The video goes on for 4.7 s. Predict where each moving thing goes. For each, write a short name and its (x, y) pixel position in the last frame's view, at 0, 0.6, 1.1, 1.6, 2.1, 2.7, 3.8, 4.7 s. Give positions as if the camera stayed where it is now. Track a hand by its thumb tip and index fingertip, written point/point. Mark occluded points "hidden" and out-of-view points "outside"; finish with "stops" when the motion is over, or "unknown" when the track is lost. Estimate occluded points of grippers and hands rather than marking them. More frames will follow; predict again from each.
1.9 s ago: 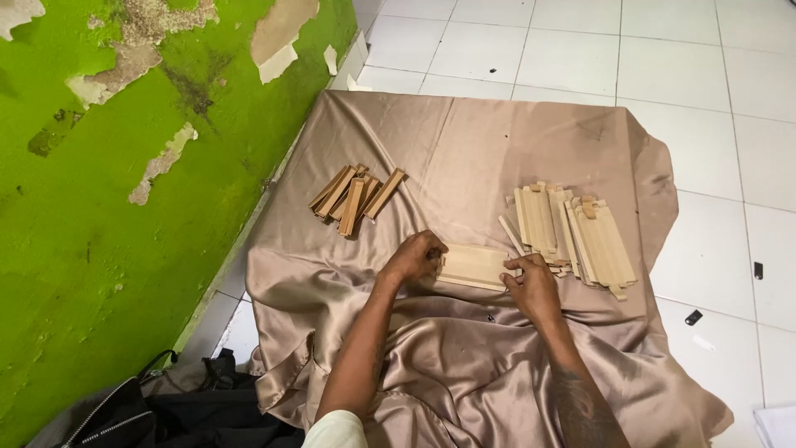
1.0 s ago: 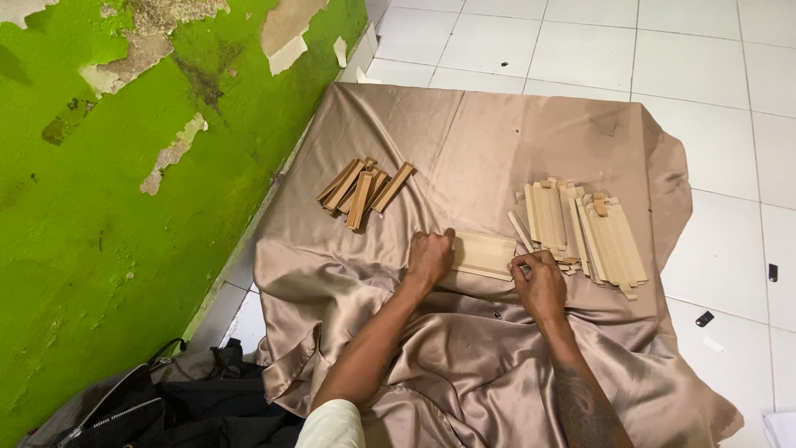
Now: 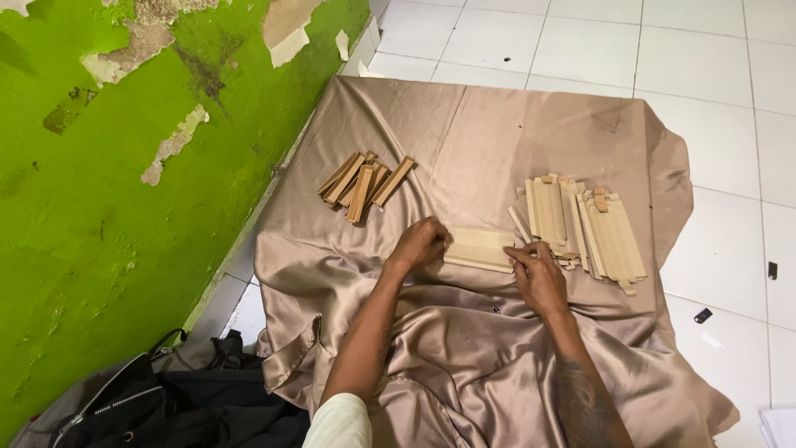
tan cardboard box blank: (480, 249) (481, 248) (480, 243) (479, 240) (476, 244) (480, 245) (480, 249) (483, 272)
left hand: (443, 248)/(447, 245) (450, 245)/(447, 241) (446, 242)/(449, 235) (442, 248)/(453, 231) (443, 252)/(441, 249) (452, 250)/(454, 248) (481, 284)/(471, 257) (459, 284)/(483, 266)
right hand: (514, 264)/(504, 254) (514, 266)/(511, 255) (506, 275)/(514, 250) (511, 252)/(514, 252) (503, 266)/(504, 261) (502, 266)/(502, 259) (488, 291)/(485, 271) (493, 297)/(486, 274)

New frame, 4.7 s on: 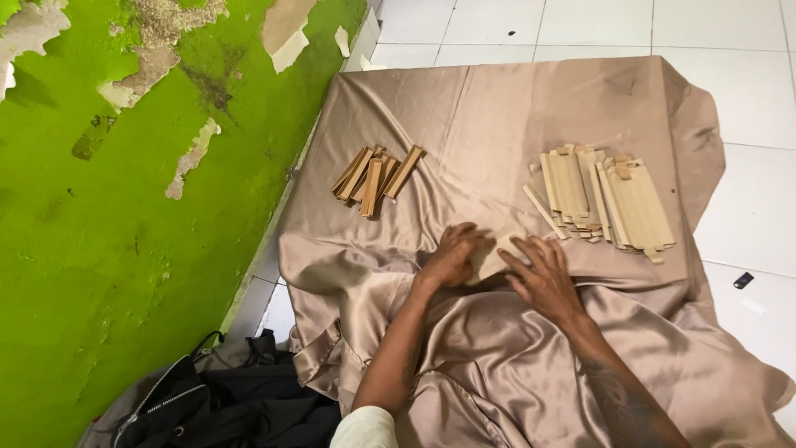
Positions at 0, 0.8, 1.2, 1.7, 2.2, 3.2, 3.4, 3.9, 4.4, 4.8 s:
tan cardboard box blank: (496, 253) (500, 242) (494, 232) (494, 231) (496, 232) (486, 232) stops
left hand: (473, 266)/(496, 246) (474, 240)/(479, 238) (469, 234)/(474, 227) (480, 257)/(486, 242) (482, 259)/(484, 238) (466, 235)/(464, 234) (461, 231)/(454, 232) (471, 236)/(466, 231) (479, 243)/(471, 236) (476, 240)/(474, 235)
right hand: (508, 277)/(498, 254) (523, 246)/(521, 244) (514, 239)/(510, 236) (497, 266)/(506, 241) (517, 266)/(513, 250) (505, 241)/(506, 236) (511, 238)/(510, 236) (510, 236)/(514, 217) (508, 238)/(507, 238) (497, 247)/(506, 239)

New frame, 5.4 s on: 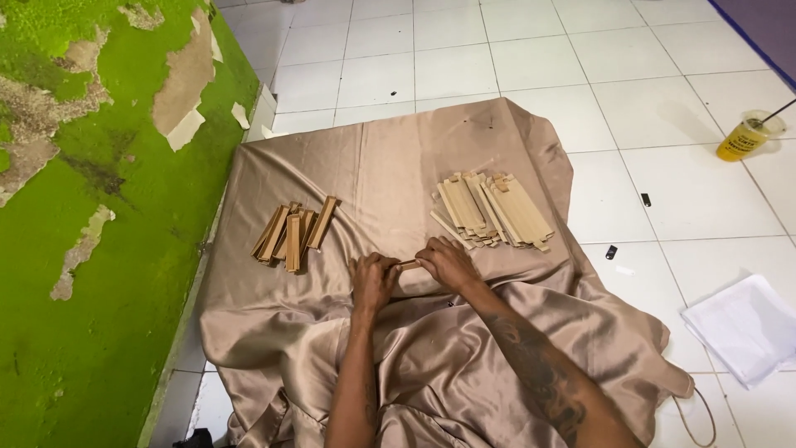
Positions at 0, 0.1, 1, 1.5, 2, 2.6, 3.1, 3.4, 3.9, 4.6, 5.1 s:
tan cardboard box blank: (408, 264) (408, 267) (408, 263) (425, 266) (436, 266) (417, 265) (417, 264) (418, 265) (419, 271) (426, 271) (438, 275)
left hand: (399, 267)/(399, 264) (395, 267)/(395, 265) (390, 268)/(389, 264) (402, 266)/(402, 257) (422, 264)/(424, 264) (439, 269)/(443, 262) (441, 268)/(445, 261) (441, 271)/(445, 265) (445, 276)/(445, 264) (443, 277)/(450, 262) (442, 287)/(445, 267)
right hand: (420, 262)/(419, 259) (420, 265)/(419, 260) (429, 261)/(425, 256) (450, 272)/(446, 268) (459, 269)/(455, 265) (455, 274)/(454, 271) (452, 269)/(451, 265) (456, 269)/(451, 262) (452, 273)/(455, 268) (456, 272)/(452, 258) (461, 271)/(459, 251)

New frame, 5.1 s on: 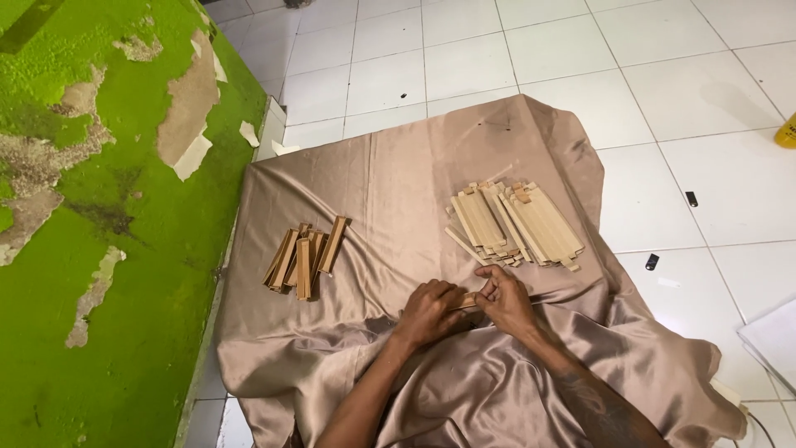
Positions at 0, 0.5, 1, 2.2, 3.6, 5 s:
tan cardboard box blank: (455, 302) (455, 297) (437, 315) (450, 283) (460, 291) (451, 282)
left hand: (460, 316)/(463, 293) (453, 306)/(454, 297) (441, 299)/(431, 274) (449, 290)/(436, 277) (461, 299)/(455, 286) (423, 289)/(426, 286)
right hand: (481, 297)/(478, 274) (476, 296)/(475, 290) (447, 330)/(443, 300) (482, 283)/(480, 279) (485, 294)/(495, 297) (486, 295)/(485, 296)

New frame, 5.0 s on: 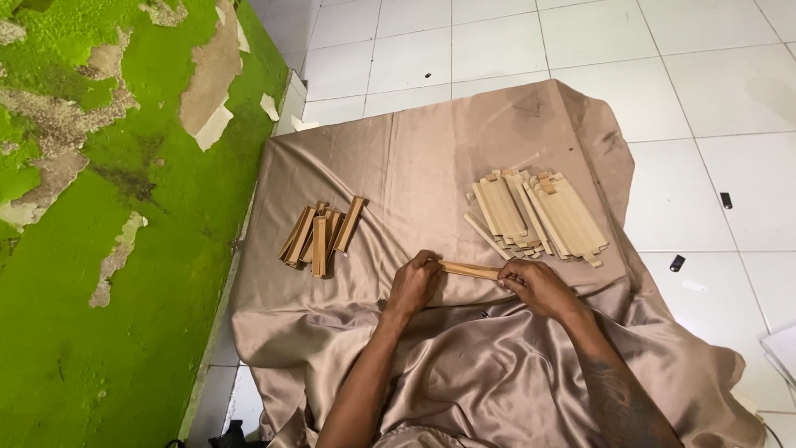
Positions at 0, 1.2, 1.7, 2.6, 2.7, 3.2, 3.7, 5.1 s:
tan cardboard box blank: (469, 270) (461, 277) (459, 285) (470, 278) (468, 277) (466, 276) (457, 266) (465, 276)
left hand: (439, 274)/(443, 272) (431, 268)/(436, 265) (429, 280)/(427, 278) (439, 283)/(446, 279) (437, 285)/(444, 282) (432, 281)/(436, 277) (430, 254)/(426, 244) (436, 274)/(432, 270)
right hand: (504, 285)/(503, 286) (497, 294)/(495, 295) (491, 301)/(484, 295) (497, 294)/(492, 282) (505, 288)/(498, 284) (504, 287)/(496, 283) (494, 281)/(491, 273) (502, 275)/(492, 277)

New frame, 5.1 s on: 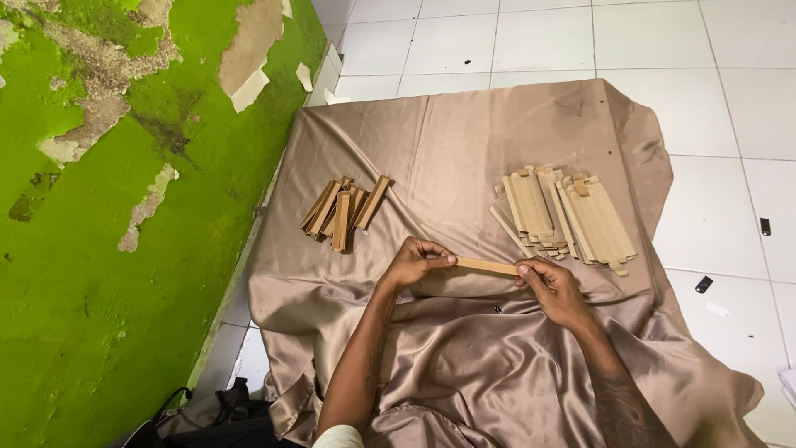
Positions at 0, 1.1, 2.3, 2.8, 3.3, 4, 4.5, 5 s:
tan cardboard box blank: (486, 266) (491, 255) (360, 199) stops
tan cardboard box blank: (603, 223) (603, 223) (603, 223) (603, 223) (594, 220) (565, 209) (481, 259) (483, 259)
left hand: (457, 260)/(453, 256) (456, 250)/(454, 239) (359, 221)/(351, 215) (360, 222)/(349, 211) (425, 256)/(423, 241) (468, 264)/(445, 217) (460, 271)/(462, 270) (460, 269)/(463, 264)
right hand: (524, 270)/(512, 270) (533, 261)/(524, 258) (505, 288)/(499, 278) (569, 264)/(586, 238) (582, 262)/(585, 247) (604, 237)/(602, 243) (504, 281)/(499, 274) (499, 283)/(492, 277)

